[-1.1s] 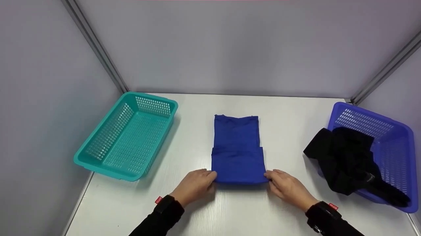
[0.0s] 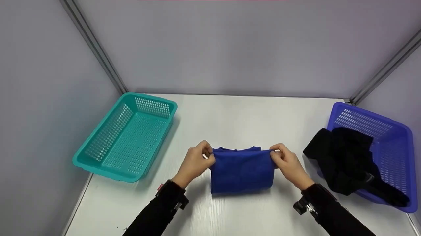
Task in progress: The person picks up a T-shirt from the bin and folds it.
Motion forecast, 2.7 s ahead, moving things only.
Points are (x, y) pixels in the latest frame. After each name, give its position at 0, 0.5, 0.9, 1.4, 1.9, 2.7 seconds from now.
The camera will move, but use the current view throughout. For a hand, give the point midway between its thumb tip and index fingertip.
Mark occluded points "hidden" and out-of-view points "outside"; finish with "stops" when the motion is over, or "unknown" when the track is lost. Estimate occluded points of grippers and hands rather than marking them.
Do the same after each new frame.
left hand: (210, 156) (210, 147) (211, 149) (210, 149) (211, 163) (211, 180)
right hand: (269, 153) (261, 143) (261, 147) (260, 150) (260, 160) (263, 176)

